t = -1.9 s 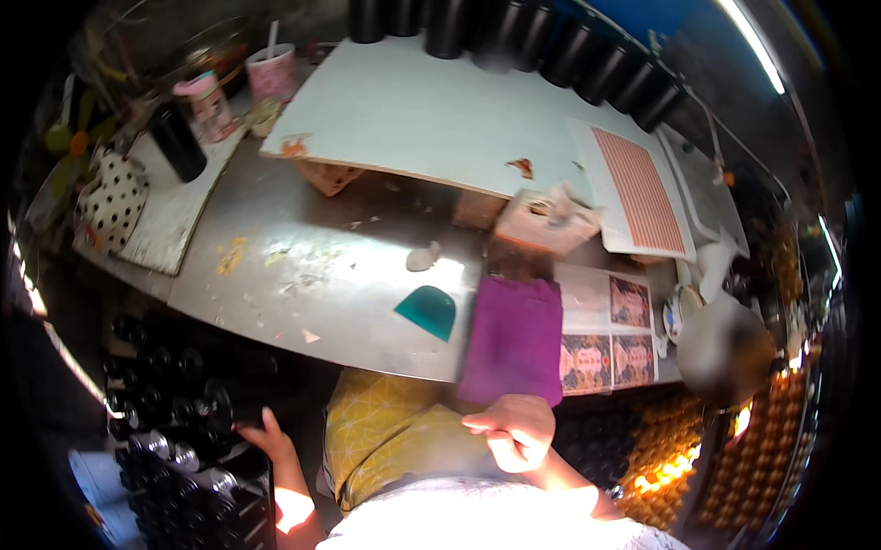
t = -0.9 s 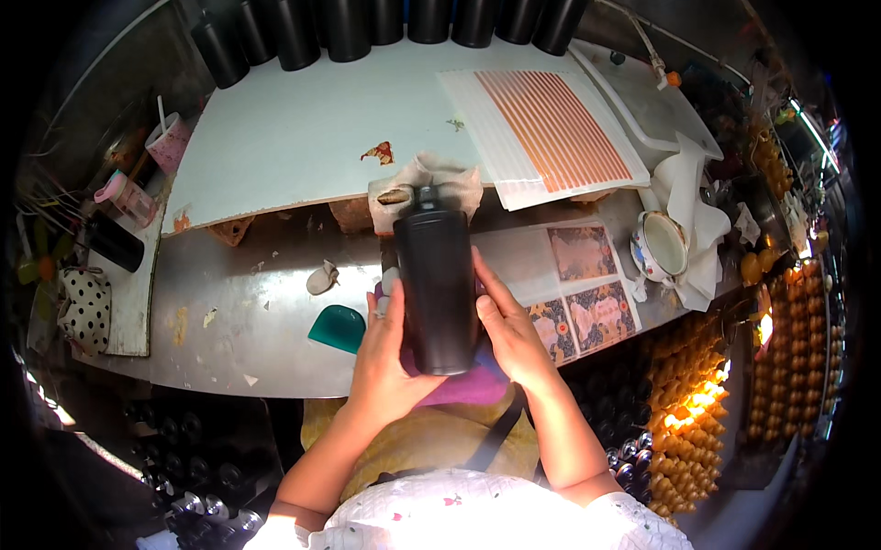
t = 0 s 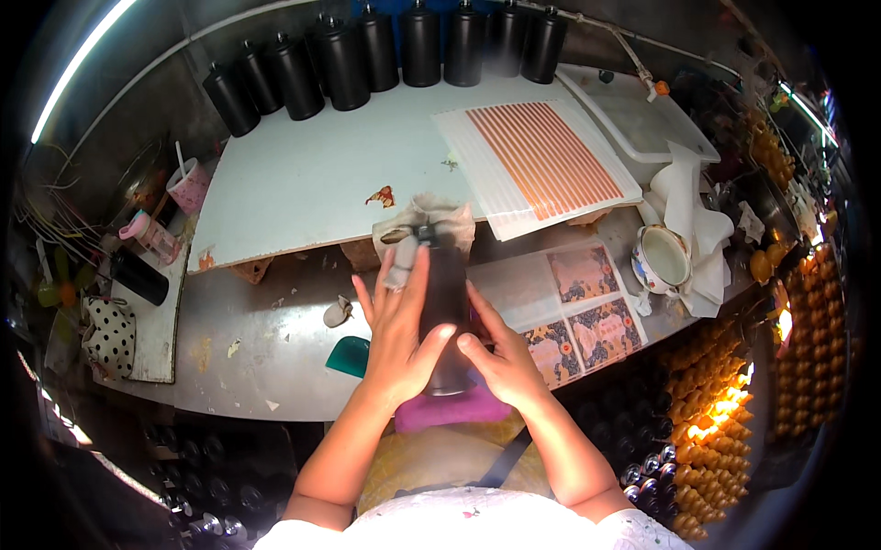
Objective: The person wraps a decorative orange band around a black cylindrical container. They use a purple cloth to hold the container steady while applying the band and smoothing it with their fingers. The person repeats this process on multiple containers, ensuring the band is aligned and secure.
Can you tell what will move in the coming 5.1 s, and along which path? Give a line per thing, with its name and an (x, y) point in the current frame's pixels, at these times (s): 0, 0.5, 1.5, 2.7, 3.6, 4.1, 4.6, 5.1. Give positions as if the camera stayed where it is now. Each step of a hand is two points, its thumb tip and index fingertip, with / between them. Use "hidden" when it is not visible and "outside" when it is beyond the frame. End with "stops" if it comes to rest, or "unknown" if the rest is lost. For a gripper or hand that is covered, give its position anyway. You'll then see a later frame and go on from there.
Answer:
black cylindrical bottle: (443, 311) (464, 320) (463, 331) (439, 313) stops
black and gold label decal: (606, 333) (606, 333) (606, 333) (611, 339) (450, 344) (444, 320) stops
blue squeegee: hidden hidden hidden (617, 382) (504, 339) (490, 318) (487, 333) (492, 336)
left hand: (460, 324)/(417, 250) (560, 308)/(570, 244) (507, 279)/(525, 268) (449, 388)/(410, 304) (415, 318)/(406, 323) (400, 280)/(399, 292) (437, 323)/(421, 274) (441, 358)/(411, 283)
right hand: (456, 336)/(474, 284) (465, 346)/(478, 292) (611, 369)/(619, 338) (639, 350)/(641, 355) (480, 296)/(482, 280) (470, 276)/(470, 256) (476, 310)/(463, 274) (459, 353)/(459, 269)

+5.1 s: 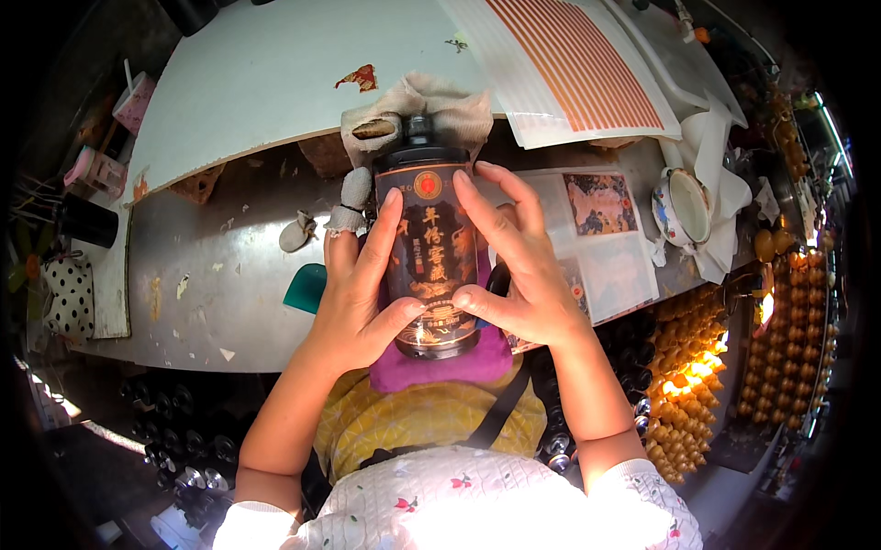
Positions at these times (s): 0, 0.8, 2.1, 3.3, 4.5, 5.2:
blue squeegee: (498, 282) (496, 288) (502, 334) (518, 339) hidden (547, 262)
left hand: (427, 305)/(388, 200) (435, 325)/(372, 186) (407, 326)/(372, 219) (386, 302)/(348, 195) (421, 296)/(371, 188) (442, 358)/(361, 230)
right hand: (451, 299)/(459, 184) (457, 313)/(472, 176) (461, 323)/(469, 218) (483, 317)/(479, 210) (451, 307)/(475, 178) (550, 266)/(572, 218)

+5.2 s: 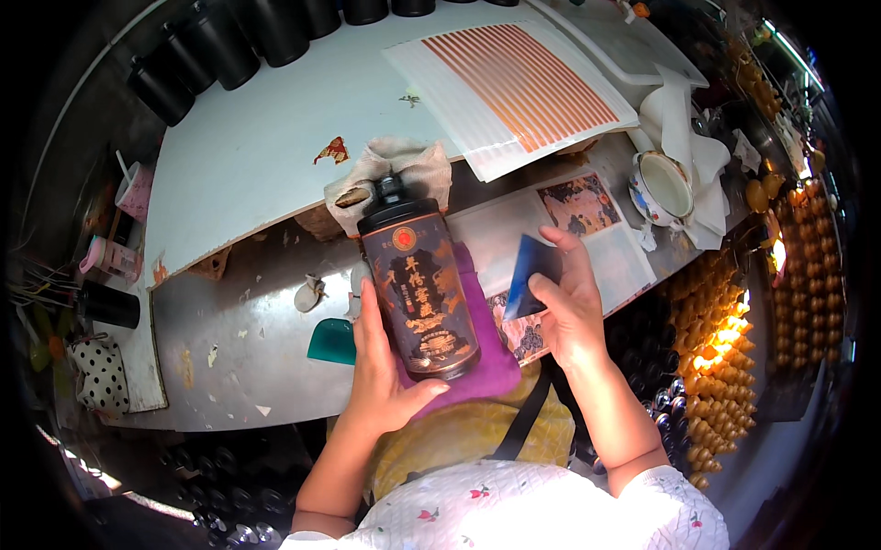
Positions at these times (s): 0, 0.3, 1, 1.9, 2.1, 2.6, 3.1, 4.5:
blue squeegee: (531, 276) (476, 311) (415, 185) (466, 311) (482, 310) (491, 299) (448, 289) (478, 255)
teal squeegee: (332, 341) (332, 341) (350, 338) (388, 331) (379, 332) (359, 334) (389, 303) (355, 281)
left hand: (452, 381)/(361, 283) (455, 387)/(364, 298) (346, 362)/(342, 314) (419, 341)/(372, 302) (409, 342)/(359, 308) (379, 337)/(335, 310) (410, 304)/(385, 265) (367, 272)/(344, 247)
right hand: (534, 279)/(545, 231) (479, 322)/(485, 273) (414, 205)/(399, 167) (459, 323)/(490, 292) (469, 319)/(506, 290) (486, 297)/(507, 276) (440, 292)/(451, 244) (477, 245)/(482, 213)

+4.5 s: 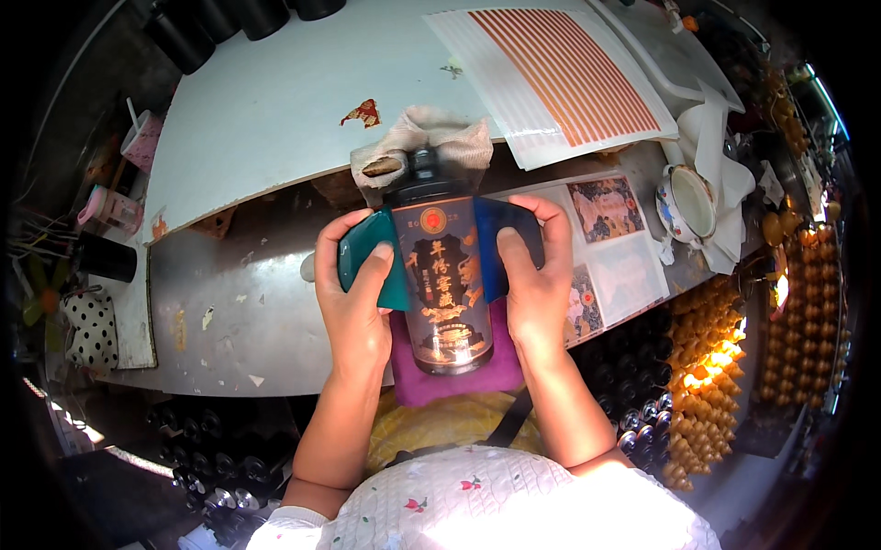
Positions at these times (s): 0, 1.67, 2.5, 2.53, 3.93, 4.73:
blue squeegee: (505, 245) hidden (534, 313) (538, 320) (475, 200) (529, 188)
teal squeegee: (373, 257) (330, 335) (345, 328) (346, 330) (343, 317) (343, 317)
left hand: (386, 249)/(364, 218) (350, 332)/(322, 289) (352, 333)/(334, 286) (358, 334)/(336, 286) (475, 350)/(401, 272) (456, 349)/(381, 277)
right hand: (505, 233)/(515, 201) (445, 379)/(419, 371) (537, 297)/(531, 254) (541, 294)/(527, 258) (482, 218)/(484, 170) (550, 116)/(544, 136)

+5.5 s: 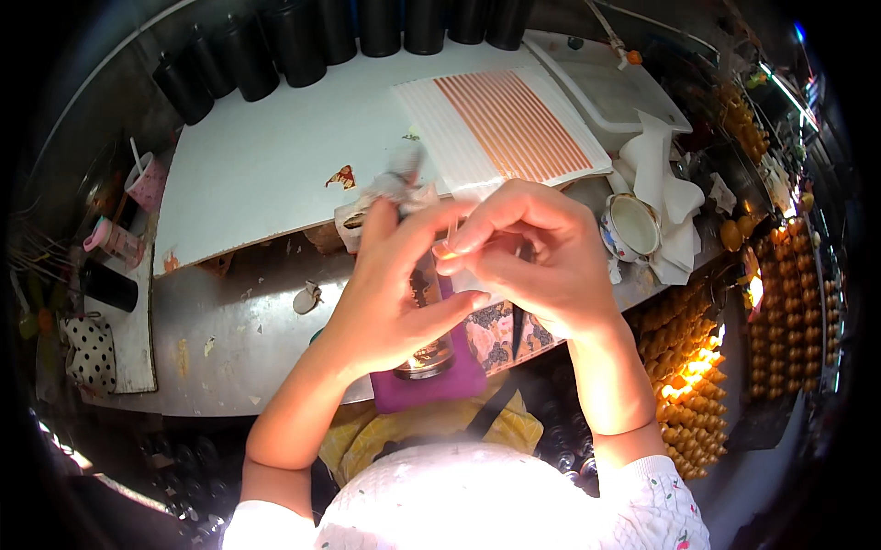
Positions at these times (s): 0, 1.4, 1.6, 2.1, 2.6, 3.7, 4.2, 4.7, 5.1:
blue squeegee: (519, 319) (517, 286) (493, 251) (531, 275) (542, 269) hidden hidden (479, 289) (492, 291)
orange decorative band: (449, 252) (451, 314) (398, 244) (425, 256) (436, 246) (401, 256) (400, 257) (405, 252) (418, 251)
left hand: (464, 296)/(439, 212) (358, 355)/(390, 325) (331, 285)/(352, 255) (364, 276)/(360, 303) (359, 263)/(353, 273) (358, 264)/(354, 264) (349, 263)/(349, 264) (353, 262)/(354, 261) (363, 259)/(366, 260)
right hand: (477, 249)/(473, 242) (507, 262)/(512, 240) (471, 268)/(478, 236) (500, 221)/(505, 220) (525, 217)/(524, 222) (449, 256)/(442, 234) (445, 253)/(441, 239) (457, 234)/(460, 240) (483, 229)/(483, 235)

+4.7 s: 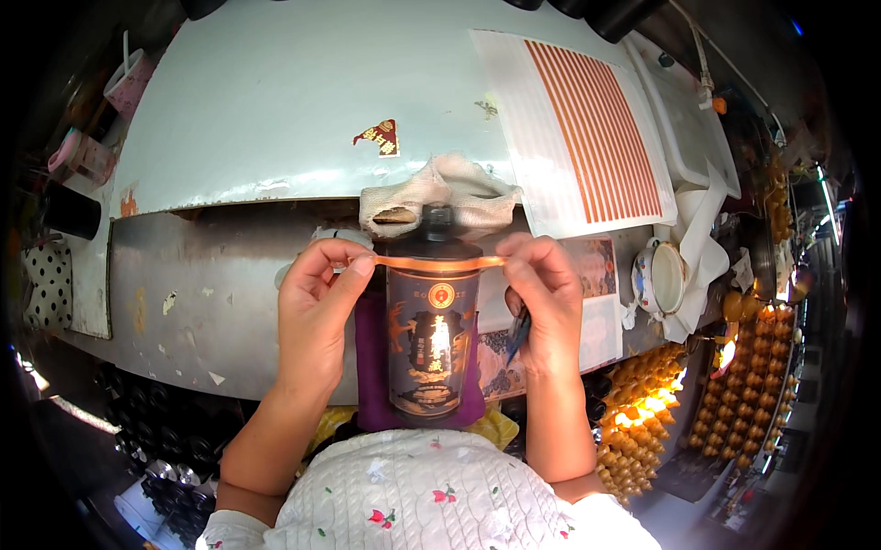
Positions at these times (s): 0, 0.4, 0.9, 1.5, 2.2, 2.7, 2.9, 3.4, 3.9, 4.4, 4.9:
black cylindrical bottle: (431, 322) (431, 322) (431, 322) (431, 322) (449, 304) (446, 316) (441, 318) (441, 310) (429, 318) (430, 313) (417, 316)
black and gold label decal: (432, 340) (432, 340) (432, 340) (432, 340) (437, 334) (440, 330) (435, 331) (422, 293) (419, 329) (410, 329) (401, 329)
blue squeegee: (519, 334) (530, 337) (529, 337) (527, 336) (533, 334) (527, 333) (527, 333) (533, 338) (519, 347) (532, 351) (521, 353)
orange decorative band: (440, 264) (457, 266) (464, 267) (468, 265) (474, 263) (476, 263) (471, 262) (479, 263) (450, 265) (481, 269) (448, 266)
left hand: (369, 263)/(368, 259) (383, 261)/(385, 261) (384, 259)/(388, 258) (391, 257)/(390, 256) (475, 365)/(474, 295) (464, 372)/(402, 262) (455, 367)/(387, 260) (477, 362)/(498, 299) (445, 374)/(381, 257) (451, 363)/(470, 283) (439, 382)/(378, 272)
right hand: (511, 257)/(512, 265) (541, 258)/(539, 265) (555, 257)/(546, 266) (558, 256)/(547, 264) (565, 256)/(548, 262) (563, 252)/(548, 261) (563, 252)/(548, 261) (558, 255)/(543, 262) (502, 276)/(520, 275) (515, 279)/(522, 267) (504, 280)/(514, 279)

